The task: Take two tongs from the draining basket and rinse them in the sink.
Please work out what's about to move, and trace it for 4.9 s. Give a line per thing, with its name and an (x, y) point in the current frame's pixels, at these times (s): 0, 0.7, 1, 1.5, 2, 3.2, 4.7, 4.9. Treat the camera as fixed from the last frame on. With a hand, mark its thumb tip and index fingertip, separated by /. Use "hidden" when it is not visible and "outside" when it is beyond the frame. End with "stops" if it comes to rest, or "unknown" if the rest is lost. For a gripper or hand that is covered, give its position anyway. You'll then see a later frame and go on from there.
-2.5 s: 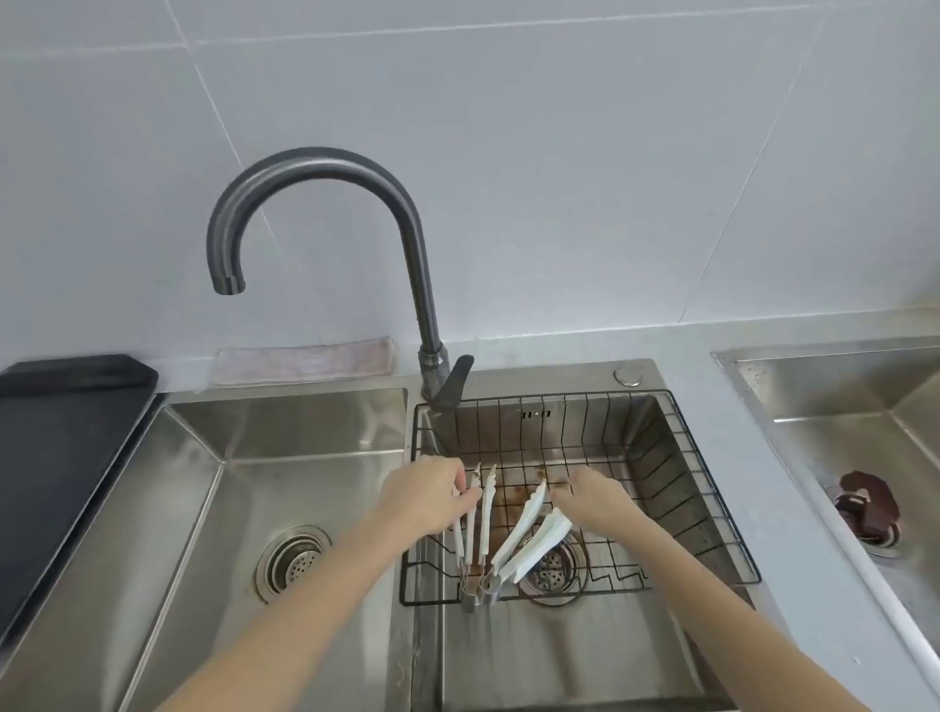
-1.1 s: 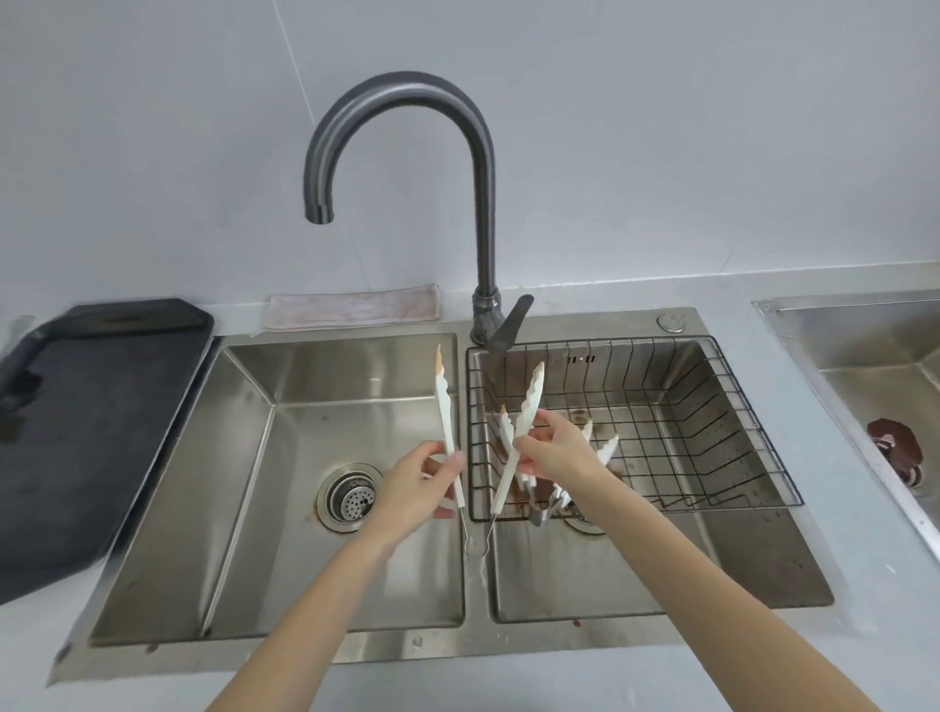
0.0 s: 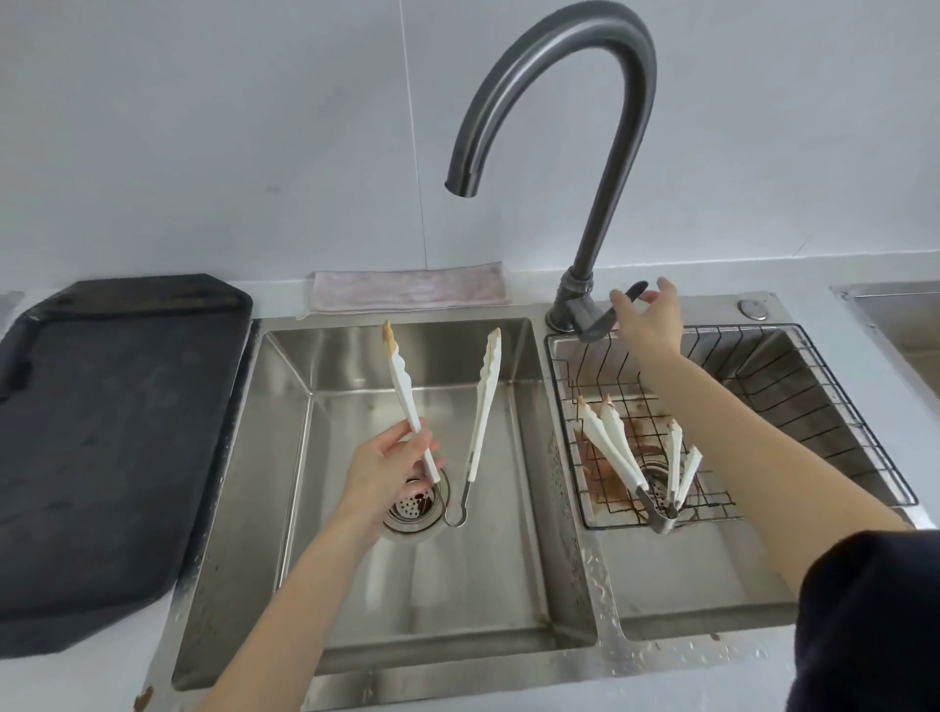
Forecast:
white tongs with metal hinge: (448, 423) (442, 430) (436, 429) (396, 411) (401, 421) (476, 400) (493, 389) (505, 378)
left hand: (430, 429)/(434, 421) (423, 440)/(422, 423) (418, 441)/(419, 423) (385, 416)/(387, 400) (377, 428)/(384, 418) (462, 413)/(472, 406) (428, 300)/(456, 317) (454, 320)/(467, 317)
right hand: (615, 288)/(652, 278) (627, 304)/(634, 298) (603, 326)/(643, 314) (451, 365)/(431, 367) (441, 358)/(438, 364) (493, 365)/(474, 380) (537, 373)/(503, 378) (559, 353)/(531, 369)

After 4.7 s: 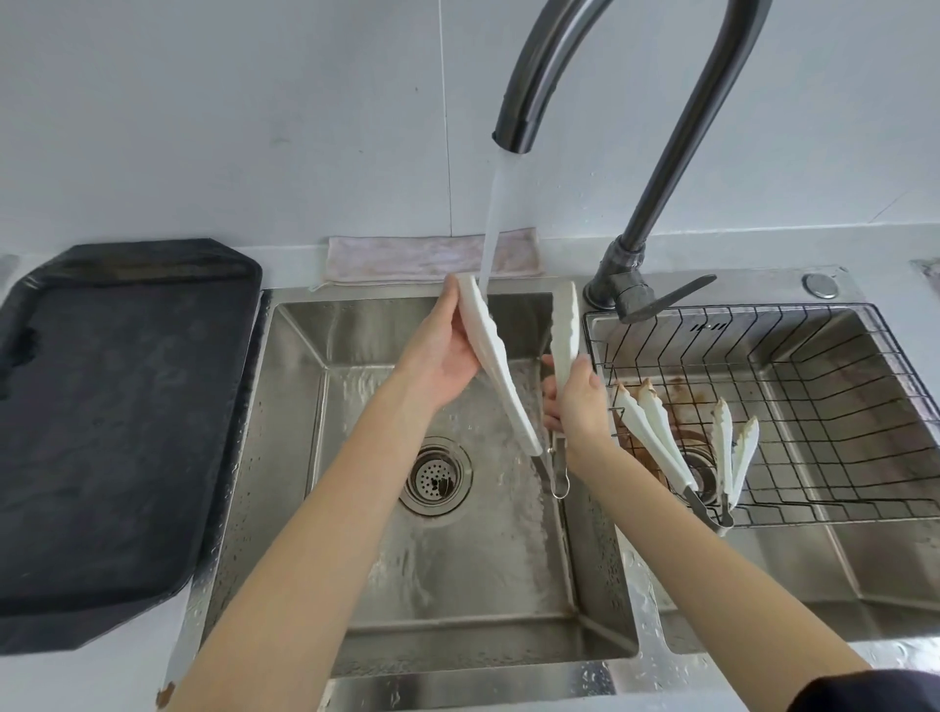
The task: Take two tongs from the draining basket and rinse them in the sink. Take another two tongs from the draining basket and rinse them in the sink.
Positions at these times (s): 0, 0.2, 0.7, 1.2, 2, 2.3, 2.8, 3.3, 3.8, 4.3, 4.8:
white tongs with metal hinge: (532, 379) (547, 367) (546, 362) (500, 372) (454, 401) (437, 441) (406, 468) (399, 475) stops
left hand: (460, 276)/(491, 296) (488, 299)/(502, 295) (507, 339)/(512, 308) (448, 338)/(450, 328) (436, 421)/(430, 392) (418, 462)/(414, 440) (390, 483)/(384, 463) (375, 497)/(384, 480) (408, 478)/(405, 445) (547, 442)/(540, 397) (692, 452)/(655, 445)
right hand: (578, 358)/(540, 364) (607, 339)/(575, 356) (592, 336)/(572, 335) (529, 331)/(513, 341) (475, 389)/(479, 385) (451, 451)/(453, 447) (419, 484)/(429, 471) (420, 491)/(428, 473) (458, 466)/(461, 436) (619, 436)/(623, 383) (726, 445)/(730, 429)

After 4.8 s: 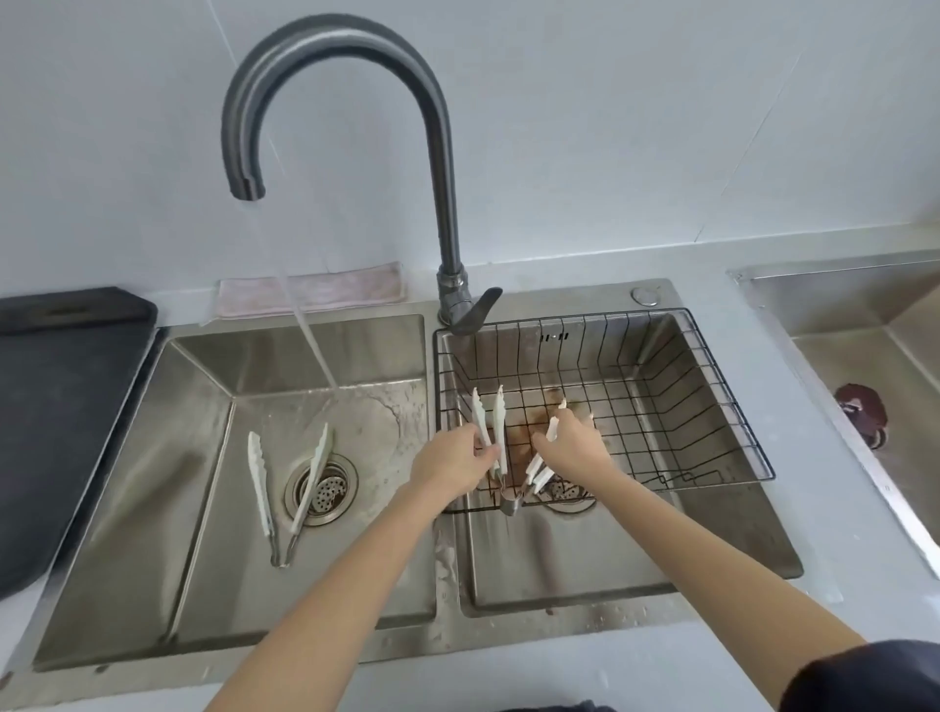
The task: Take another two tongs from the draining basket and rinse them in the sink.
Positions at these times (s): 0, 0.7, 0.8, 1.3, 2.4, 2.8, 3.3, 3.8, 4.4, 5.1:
white tongs with metal hinge: (514, 445) (513, 432) (504, 418) (413, 442) (275, 422) (291, 423) (311, 413) (344, 383) (349, 404) (342, 389)
left hand: (497, 439)/(480, 439) (499, 438)/(483, 418) (489, 431)/(472, 409) (363, 418)/(357, 416) (232, 402)/(231, 397) (258, 423)/(274, 431) (294, 412)/(314, 414) (335, 397)/(352, 392) (319, 343)/(319, 346) (313, 318)/(320, 311)
right hand: (536, 433)/(555, 422) (530, 430)/(550, 404) (524, 424)/(551, 390) (423, 435)/(435, 406) (322, 362)/(304, 366) (316, 321)/(301, 348) (320, 344)/(305, 362) (322, 329)/(340, 322) (390, 378)/(368, 397) (390, 374)/(361, 393)

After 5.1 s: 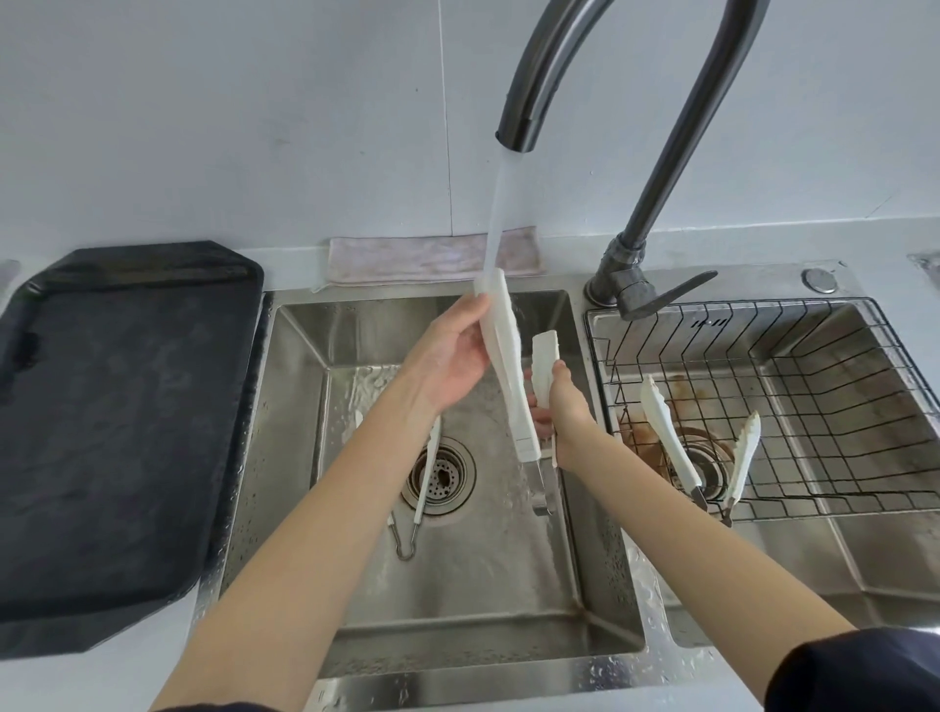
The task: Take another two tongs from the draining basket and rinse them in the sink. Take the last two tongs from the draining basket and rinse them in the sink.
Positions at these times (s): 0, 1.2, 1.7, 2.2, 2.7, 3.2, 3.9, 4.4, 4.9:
white tongs with metal hinge: (529, 385) (539, 336) (426, 398) (407, 482) (405, 494) stops
left hand: (498, 299)/(508, 291) (475, 301)/(503, 302) (401, 401)/(382, 366) (374, 480)/(358, 445) (372, 490)/(357, 456) (369, 495)/(370, 472) (439, 454)/(433, 402) (635, 432)/(617, 381) (708, 438)/(677, 403)
right hand: (556, 363)/(521, 383) (558, 299)/(571, 295) (460, 359)/(449, 357) (441, 439)/(435, 446) (434, 457)/(437, 460) (431, 459)/(438, 448) (512, 440)/(515, 391) (710, 439)/(699, 392) (745, 438)/(750, 421)

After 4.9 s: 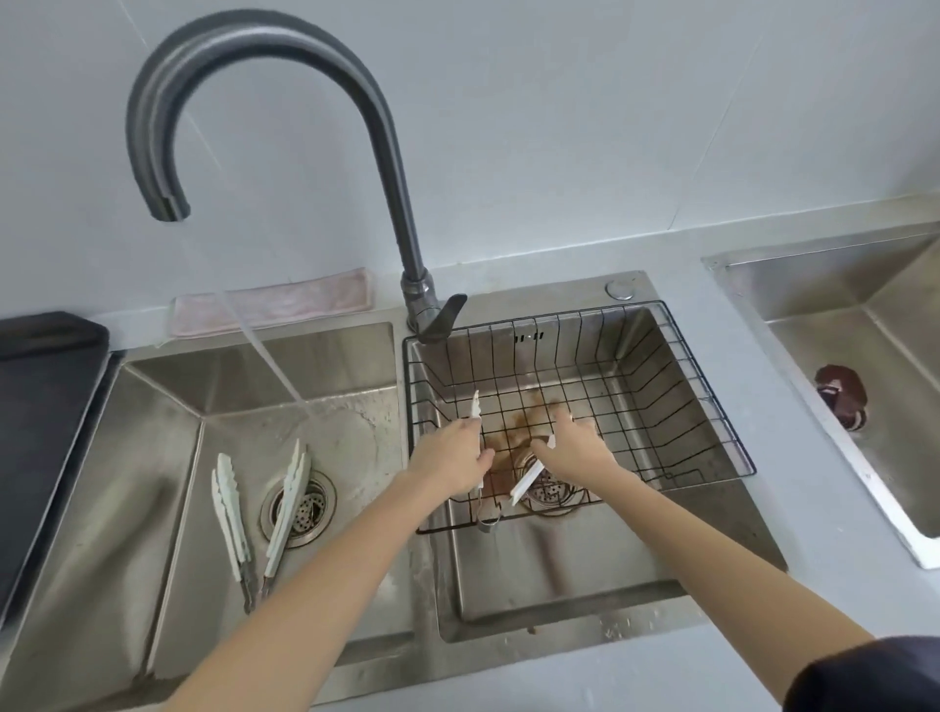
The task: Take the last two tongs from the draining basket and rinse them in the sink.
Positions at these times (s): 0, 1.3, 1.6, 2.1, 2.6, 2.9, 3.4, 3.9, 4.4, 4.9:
white tongs with metal hinge: (507, 461) (343, 466) (267, 450) (244, 442) (253, 453) (266, 445) (313, 409) (327, 416) (317, 436) (314, 418)
left hand: (491, 443)/(478, 414) (293, 433)/(288, 427) (226, 426)/(211, 424) (197, 406)/(191, 409) (201, 442)/(222, 455) (230, 433)/(251, 441) (296, 418)/(317, 416) (284, 394)/(294, 405) (278, 347)/(291, 363) (282, 348)/(285, 328)
right hand: (534, 440)/(554, 423) (384, 407)/(383, 407) (321, 401)/(307, 404) (295, 405)/(285, 404) (284, 348)/(266, 376) (286, 356)/(259, 382) (278, 353)/(289, 345) (339, 354)/(341, 362) (346, 417)/(314, 438) (357, 398)/(320, 418)

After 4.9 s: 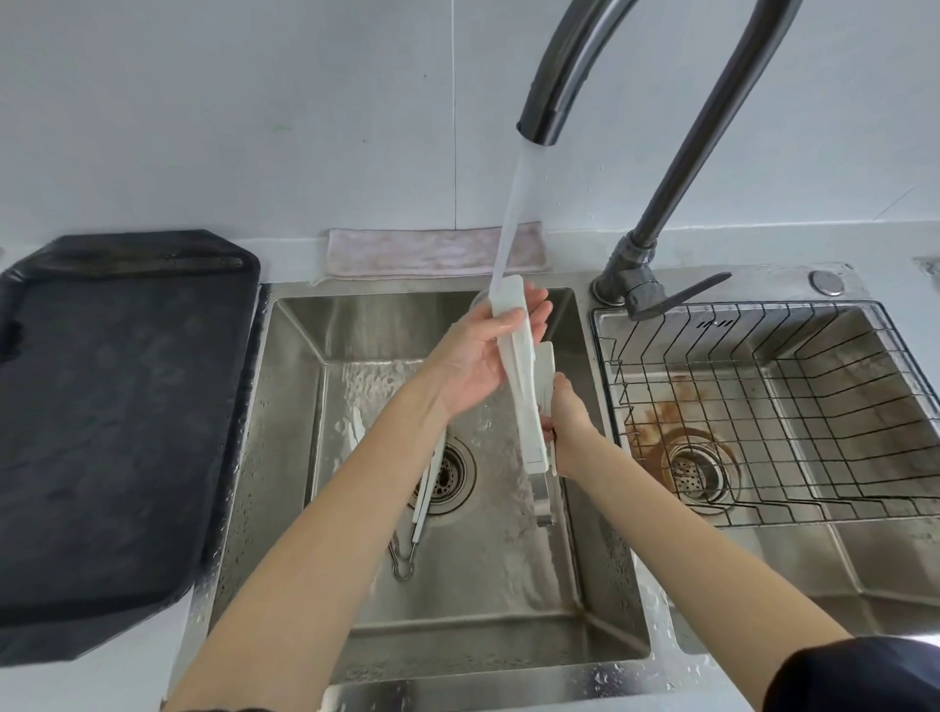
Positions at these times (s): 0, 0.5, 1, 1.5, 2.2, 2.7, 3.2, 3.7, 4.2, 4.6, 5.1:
white tongs with metal hinge: (399, 483) (399, 483) (399, 483) (399, 483) (399, 483) (399, 483) (399, 483) (396, 473) (409, 429) (444, 363) (447, 360)
white tongs with metal hinge: (398, 499) (398, 499) (398, 499) (398, 499) (398, 499) (398, 499) (398, 499) (397, 489) (409, 447) (443, 386) (448, 384)
white tongs with metal hinge: (532, 393) (530, 386) (543, 354) (480, 352) (402, 493) (400, 517) (398, 510) (398, 511) (412, 473) (444, 415) (449, 410)
left hand: (528, 313)/(537, 290) (492, 292)/(504, 314) (504, 336)/(498, 313) (442, 353)/(426, 319) (362, 477)/(349, 452) (360, 498)/(351, 476) (371, 482)/(353, 481) (383, 486)/(349, 479) (399, 446)/(380, 432) (425, 371)/(423, 357) (438, 394)/(437, 362)
right hand: (556, 373)/(525, 391) (578, 347)/(544, 355) (564, 277)/(569, 267) (497, 277)/(487, 262) (437, 462)/(437, 460) (433, 481)/(435, 487) (424, 470)/(449, 469) (418, 476)/(451, 460) (428, 432)/(436, 428) (463, 343)/(468, 353) (460, 337)/(469, 333)

